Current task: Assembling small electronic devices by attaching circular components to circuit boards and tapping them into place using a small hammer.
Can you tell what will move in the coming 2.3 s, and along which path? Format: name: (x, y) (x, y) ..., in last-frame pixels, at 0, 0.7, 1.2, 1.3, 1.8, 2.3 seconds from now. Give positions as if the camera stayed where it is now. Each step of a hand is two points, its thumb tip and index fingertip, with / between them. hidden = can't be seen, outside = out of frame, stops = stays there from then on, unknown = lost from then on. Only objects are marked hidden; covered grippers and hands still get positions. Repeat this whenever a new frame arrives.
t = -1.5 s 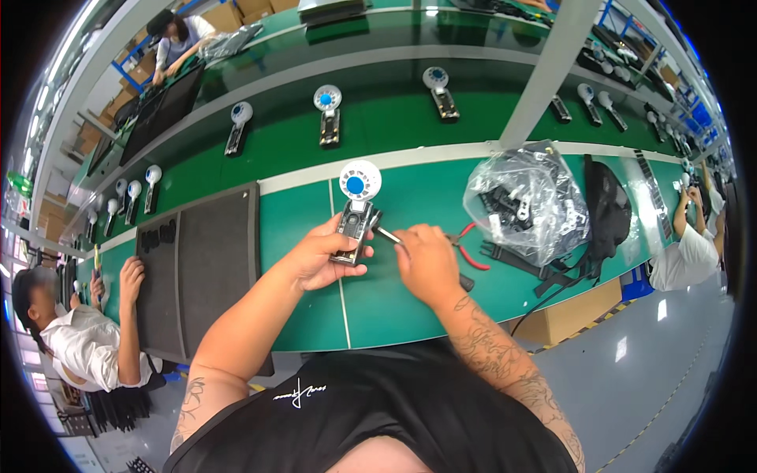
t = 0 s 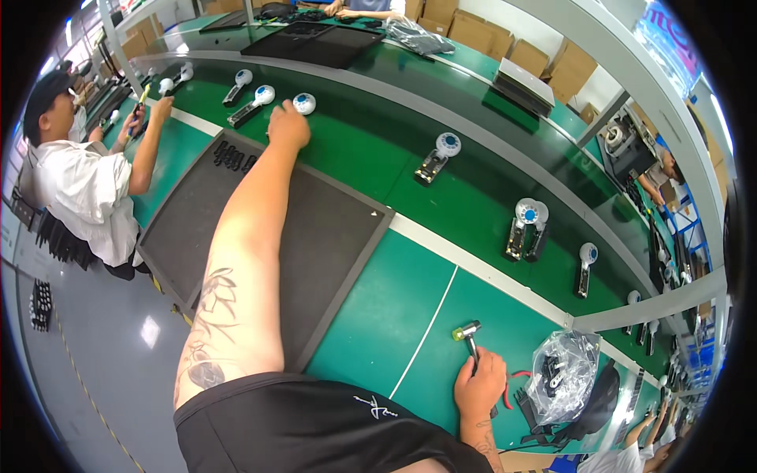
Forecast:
small device with round white and blue head: (252, 105) (215, 115) (240, 127) (240, 128) (228, 131) (403, 305)
small hammer with yellow tip: (472, 345) (472, 343) (471, 343) (470, 341) (463, 339) (488, 324)
left hand: (304, 123)/(298, 114) (210, 144)/(204, 137) (220, 154)/(219, 145) (219, 153)/(218, 146) (211, 157)/(207, 150) (373, 307)/(399, 290)
right hand: (472, 363)/(478, 350) (473, 361)/(479, 348) (470, 361)/(476, 347) (470, 359)/(477, 347) (464, 357)/(471, 343) (488, 341)/(496, 326)

